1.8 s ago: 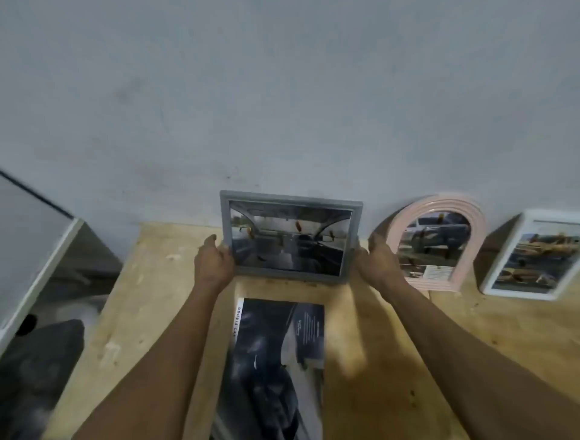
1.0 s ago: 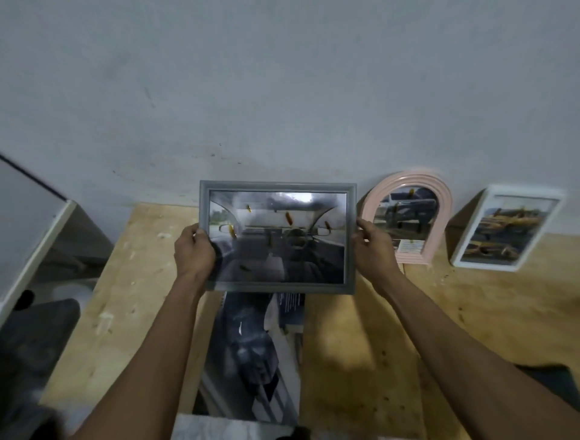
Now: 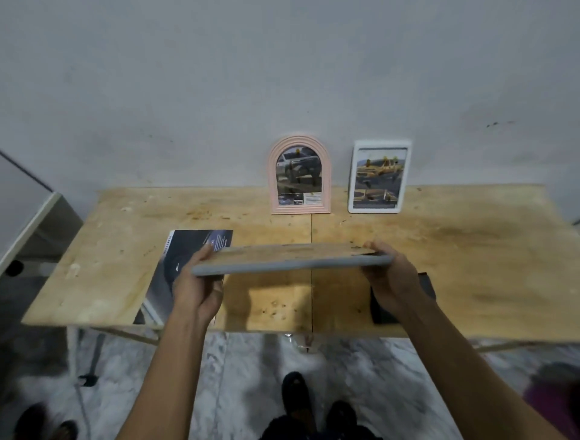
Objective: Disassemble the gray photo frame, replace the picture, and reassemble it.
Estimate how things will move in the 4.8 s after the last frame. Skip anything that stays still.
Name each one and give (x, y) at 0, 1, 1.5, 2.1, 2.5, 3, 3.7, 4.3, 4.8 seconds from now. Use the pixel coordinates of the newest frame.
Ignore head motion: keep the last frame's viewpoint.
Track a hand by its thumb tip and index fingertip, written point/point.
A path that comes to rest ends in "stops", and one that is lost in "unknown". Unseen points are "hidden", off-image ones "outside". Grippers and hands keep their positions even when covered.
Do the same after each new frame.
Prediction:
gray rectangular photo frame: (292, 260) (297, 283) (300, 283) (299, 282) (300, 284) stops
stained brown backing board: hidden (297, 284) (300, 283) (299, 282) (305, 284) (317, 284) (332, 284) (333, 285) (346, 286)
left hand: (211, 249)/(215, 250) (247, 292)/(241, 280) (280, 311)/(263, 272) (280, 312)/(263, 273) (279, 314)/(252, 273) (283, 320)/(249, 274) (283, 319)/(253, 276) (281, 321)/(255, 277) (281, 321)/(259, 277)
right hand: (375, 242)/(366, 248) (348, 285)/(352, 278) (351, 295)/(359, 286) (348, 284)/(351, 295) (352, 285)/(360, 296) (363, 288)/(366, 297) (380, 278)/(378, 293) (372, 293)/(381, 297) (387, 298)/(401, 291)

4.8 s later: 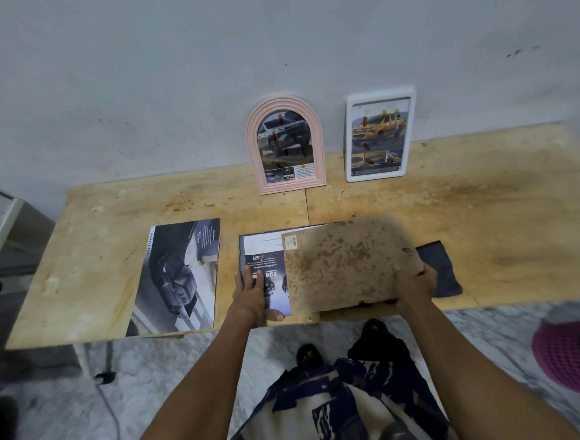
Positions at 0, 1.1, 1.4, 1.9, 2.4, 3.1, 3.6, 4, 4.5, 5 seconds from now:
stained brown backing board: (352, 265) (367, 248) (402, 229) (413, 222) (414, 220) (421, 217) stops
car brochure page with dashboard photo and purple ad with white strip on reverse: (267, 268) (267, 268) (267, 268) (267, 268) (267, 268) (318, 237) (285, 252) (283, 256) (275, 267) (221, 299)
left hand: (286, 314)/(256, 269) (321, 261)/(308, 238) (378, 242)/(348, 218) (389, 228)/(384, 224) (396, 224)/(394, 213) (274, 280)/(261, 275) (256, 273)/(244, 268) (250, 268)/(252, 271) (233, 275)/(238, 277) (200, 335)/(202, 332)
right hand: (399, 275)/(413, 265) (428, 259)/(452, 251) (467, 234)/(486, 227) (486, 219)/(491, 219) (472, 223)/(486, 216) (352, 266)/(347, 255) (339, 274)/(342, 259) (338, 269)/(346, 257) (335, 250)/(344, 254) (273, 283)/(278, 281)

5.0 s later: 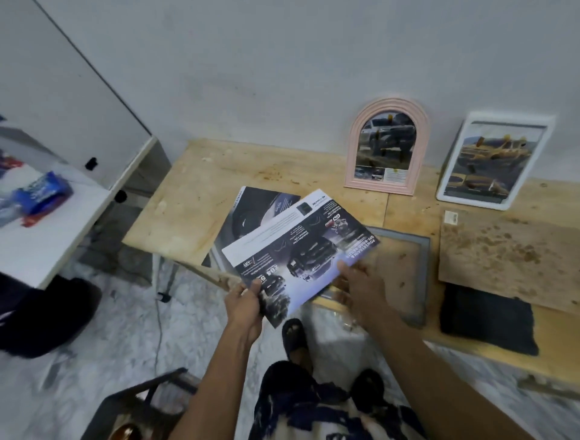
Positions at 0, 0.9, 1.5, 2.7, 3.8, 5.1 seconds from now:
car brochure page with dashboard photo and purple ad with white strip on reverse: (299, 254) (208, 228) (208, 228) (195, 219) stops
Hilux Travo brochure page with gray car seats photo on reverse: (246, 222) (246, 222) (246, 222) (256, 228) (302, 257) (362, 265)
left hand: (262, 283)/(264, 281) (159, 234)/(154, 228) (165, 235)/(157, 224) (224, 225)/(225, 222) (258, 256)/(259, 252) (321, 265)/(310, 248)
right hand: (337, 263)/(341, 264) (221, 216)/(220, 215) (213, 221)/(216, 221) (285, 227)/(285, 233) (321, 277)/(329, 283) (428, 287)/(428, 279)

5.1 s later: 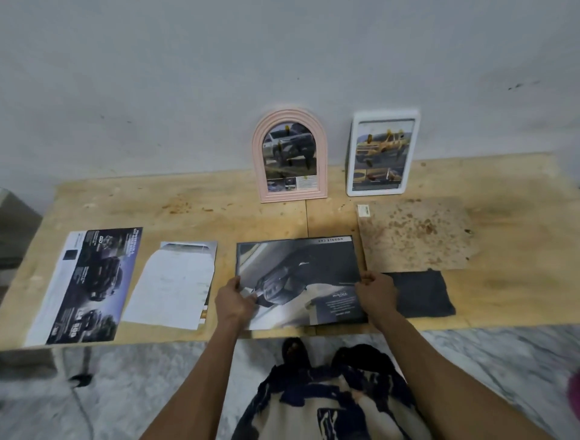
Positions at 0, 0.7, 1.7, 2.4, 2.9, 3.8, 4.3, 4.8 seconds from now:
stained brown backing board: (416, 235) (416, 235) (416, 235) (410, 237) (413, 243) (320, 283) (335, 278) (346, 277)
Hilux Travo brochure page with gray car seats photo on reverse: (299, 282) (293, 277) (298, 274) (253, 276) stops
left hand: (258, 297)/(242, 281) (258, 297)/(249, 283) (275, 296)/(251, 277) (401, 246)/(392, 248) (397, 227)/(396, 234) (283, 285)/(264, 285) (245, 298)/(239, 285) (246, 298)/(234, 286)
right hand: (362, 286)/(360, 277) (354, 293)/(355, 272) (342, 288)/(354, 269) (474, 237)/(476, 230) (472, 221)/(481, 228) (354, 264)/(374, 262) (365, 263)/(391, 252) (372, 259)/(404, 250)

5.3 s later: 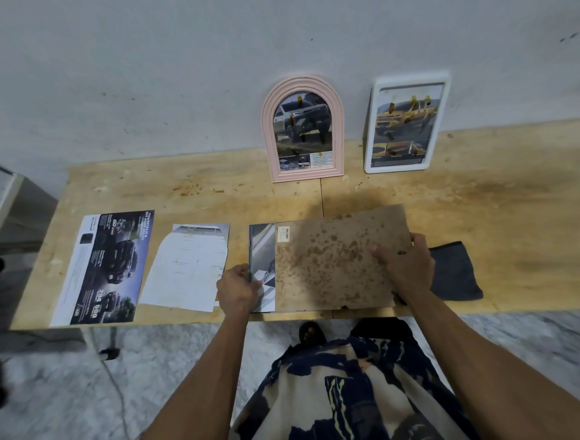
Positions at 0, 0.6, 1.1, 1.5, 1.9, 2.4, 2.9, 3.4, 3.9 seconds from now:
stained brown backing board: (343, 260) (336, 263) (316, 264) stops
left hand: (259, 282)/(250, 269) (258, 277)/(253, 270) (250, 272)/(253, 268) (287, 281)/(254, 260) (295, 299)/(265, 255) (295, 300)/(266, 256) (295, 298)/(266, 254) (297, 297)/(264, 253) (280, 295)/(250, 262)
right hand: (373, 245)/(403, 240) (369, 252)/(396, 245) (344, 252)/(378, 247) (331, 266)/(363, 232) (339, 297)/(342, 249) (349, 289)/(352, 236) (356, 266)/(341, 225) (342, 285)/(343, 231) (346, 282)/(356, 247)

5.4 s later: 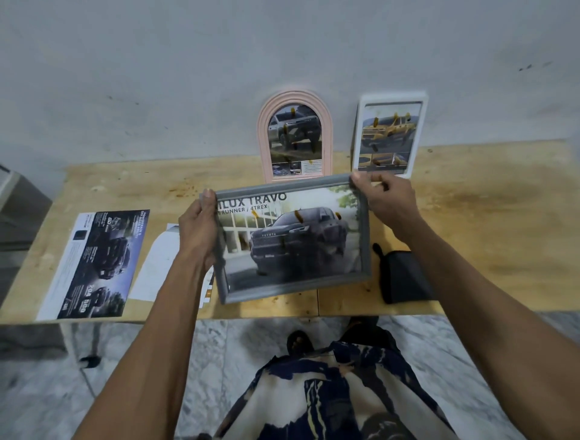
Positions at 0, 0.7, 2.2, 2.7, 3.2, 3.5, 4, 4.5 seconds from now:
gray rectangular photo frame: (292, 238) (298, 260) (309, 266) stops
Hilux Travo brochure page with gray car seats photo on reverse: (292, 237) (298, 260) (309, 266) stops
dark gray cloth: (408, 276) (408, 276) (413, 261) (383, 244) (348, 246) (342, 243) (311, 245) (272, 255)
left hand: (210, 190)/(226, 202) (239, 277)/(243, 266) (254, 284)/(244, 269) (248, 267)/(243, 259) stops
right hand: (355, 171)/(359, 184) (363, 244)/(363, 247) (392, 259)/(419, 249) (391, 230)/(391, 227) (339, 254)/(355, 238) (334, 251)/(344, 237) (304, 252)/(310, 232) (269, 261)/(269, 246)

